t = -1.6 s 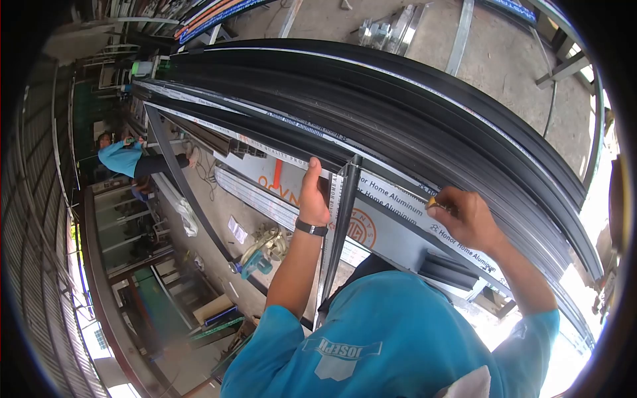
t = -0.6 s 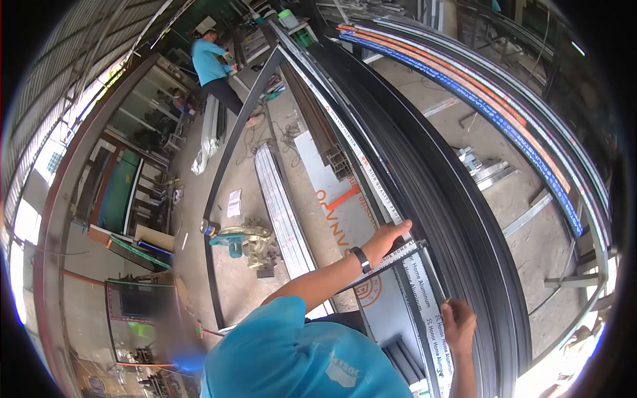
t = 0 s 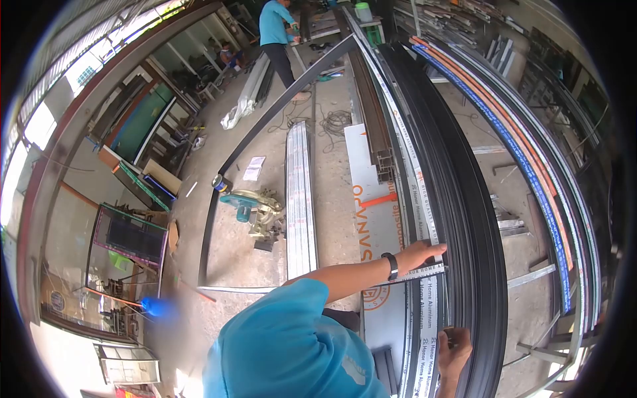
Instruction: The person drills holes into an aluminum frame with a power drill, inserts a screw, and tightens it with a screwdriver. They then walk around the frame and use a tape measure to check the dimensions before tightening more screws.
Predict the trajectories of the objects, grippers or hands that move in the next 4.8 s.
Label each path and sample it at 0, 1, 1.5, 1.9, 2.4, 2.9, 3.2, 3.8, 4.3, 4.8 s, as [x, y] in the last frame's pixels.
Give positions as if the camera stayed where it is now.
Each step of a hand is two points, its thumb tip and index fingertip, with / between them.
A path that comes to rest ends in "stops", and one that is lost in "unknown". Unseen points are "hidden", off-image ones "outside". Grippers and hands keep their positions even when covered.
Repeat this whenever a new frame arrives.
yellow and black screwdriver: [447, 330] [445, 330] [443, 332] [442, 345] [444, 331] [448, 323] [447, 322] [446, 324] [452, 323] [444, 326]
left hand: [445, 246]/[442, 256] [444, 248]/[442, 257] [446, 246]/[441, 259] [475, 338]/[477, 310] outside [443, 237]/[438, 235] [446, 242]/[440, 244] [444, 238]/[438, 239] stops

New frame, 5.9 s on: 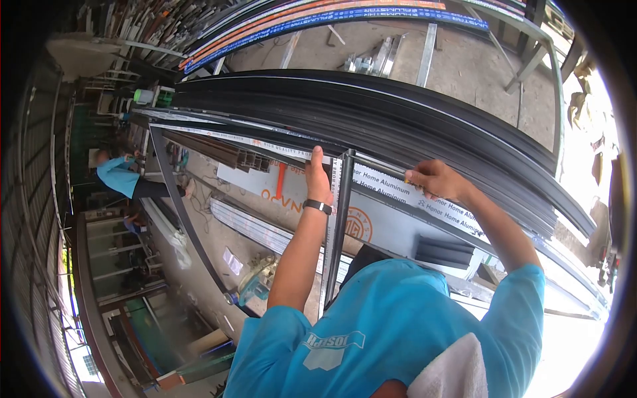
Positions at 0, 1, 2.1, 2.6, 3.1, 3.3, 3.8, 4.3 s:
yellow and black screwdriver: [406, 174] [408, 180] [407, 178] [405, 180] [399, 181] [424, 187] [323, 221] [318, 259]
left hand: [315, 147]/[320, 152] [315, 147]/[321, 152] [316, 147]/[320, 151] [316, 147]/[322, 150] [315, 150]/[321, 153] [317, 209]/[319, 198] outside [301, 305]/[299, 302]
right hand: [405, 176]/[415, 181] [406, 169]/[413, 188] [404, 178]/[405, 177] [407, 174]/[399, 185] [399, 181]/[397, 181] [425, 195]/[427, 186] [324, 233]/[324, 213] [312, 262]/[309, 252]

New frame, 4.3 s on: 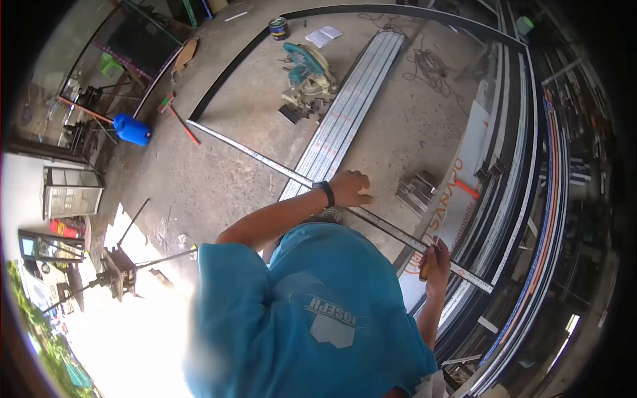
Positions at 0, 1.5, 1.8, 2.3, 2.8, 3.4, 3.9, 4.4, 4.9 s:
yellow and black screwdriver: [430, 251] [269, 150] [253, 153] [196, 122] [167, 87] [161, 103] [184, 34] [202, 32] outside
left hand: [367, 204]/[363, 193] [196, 210]/[198, 213] [162, 206]/[165, 208] [141, 185]/[143, 189] [122, 147]/[122, 149] [129, 90]/[129, 93] [154, 40]/[154, 42] [174, 19]/[173, 20] outside
right hand: [431, 248]/[434, 238] [258, 158]/[272, 150] [246, 163]/[257, 154] [191, 129]/[195, 126] [162, 93]/[170, 88] [158, 103]/[161, 108] [179, 36]/[185, 36] [201, 29]/[203, 33] outside/[231, 2]

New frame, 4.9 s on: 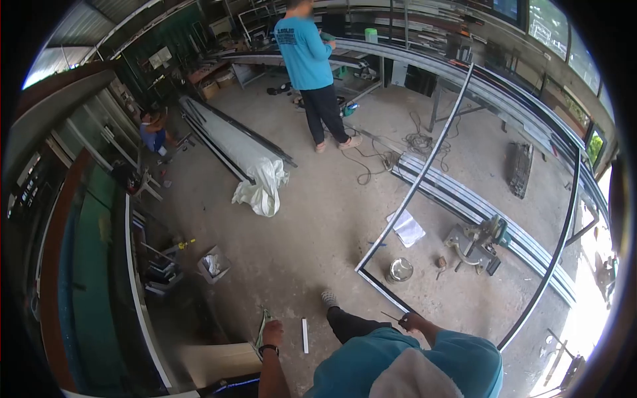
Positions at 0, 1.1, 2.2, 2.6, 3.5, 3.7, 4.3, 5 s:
yellow and black screwdriver: [397, 319] [364, 206] [385, 121] [384, 135] [383, 165] [383, 170] [378, 144] [380, 151]
left hand: [283, 326]/[284, 328] [267, 194]/[264, 199] [318, 127]/[314, 131] [320, 128]/[317, 132] [319, 128]/[315, 132] [318, 129]/[313, 132] [324, 126]/[321, 130] [322, 131]/[319, 134]
right hand: [397, 323]/[401, 321] [361, 208]/[365, 210] [383, 121]/[385, 124] [379, 172]/[384, 176] [381, 165]/[386, 168] [379, 169]/[384, 173] [375, 142]/[380, 147] [376, 149]/[381, 155]

